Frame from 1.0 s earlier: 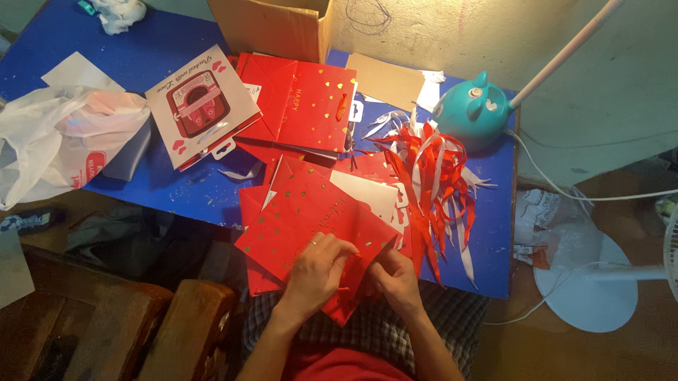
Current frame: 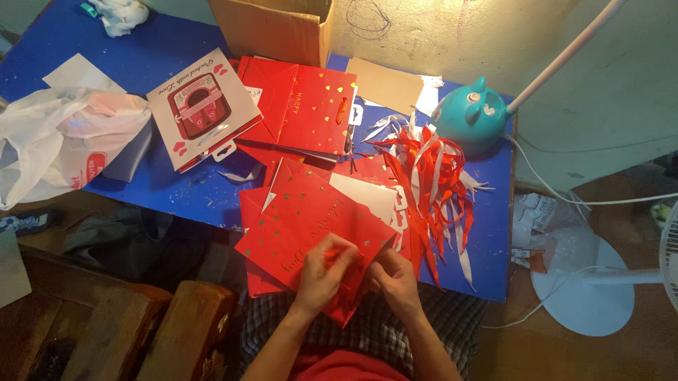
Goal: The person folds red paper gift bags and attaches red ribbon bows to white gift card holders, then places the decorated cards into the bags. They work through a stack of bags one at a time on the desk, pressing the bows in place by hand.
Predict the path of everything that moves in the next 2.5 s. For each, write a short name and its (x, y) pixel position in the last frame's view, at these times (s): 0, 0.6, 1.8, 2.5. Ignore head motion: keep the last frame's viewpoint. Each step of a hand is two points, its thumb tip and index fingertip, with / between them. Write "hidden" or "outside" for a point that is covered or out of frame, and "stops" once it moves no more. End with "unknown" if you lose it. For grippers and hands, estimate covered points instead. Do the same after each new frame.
red ribbon piece: (332, 256) (325, 257) (308, 217) (329, 213)
left hand: (354, 249)/(352, 248) (349, 245)/(352, 249) (362, 277)/(348, 255) (360, 264)/(350, 259)
right hand: (372, 261)/(366, 258) (372, 259)/(368, 268) (389, 252)/(377, 241) (370, 273)/(371, 257)

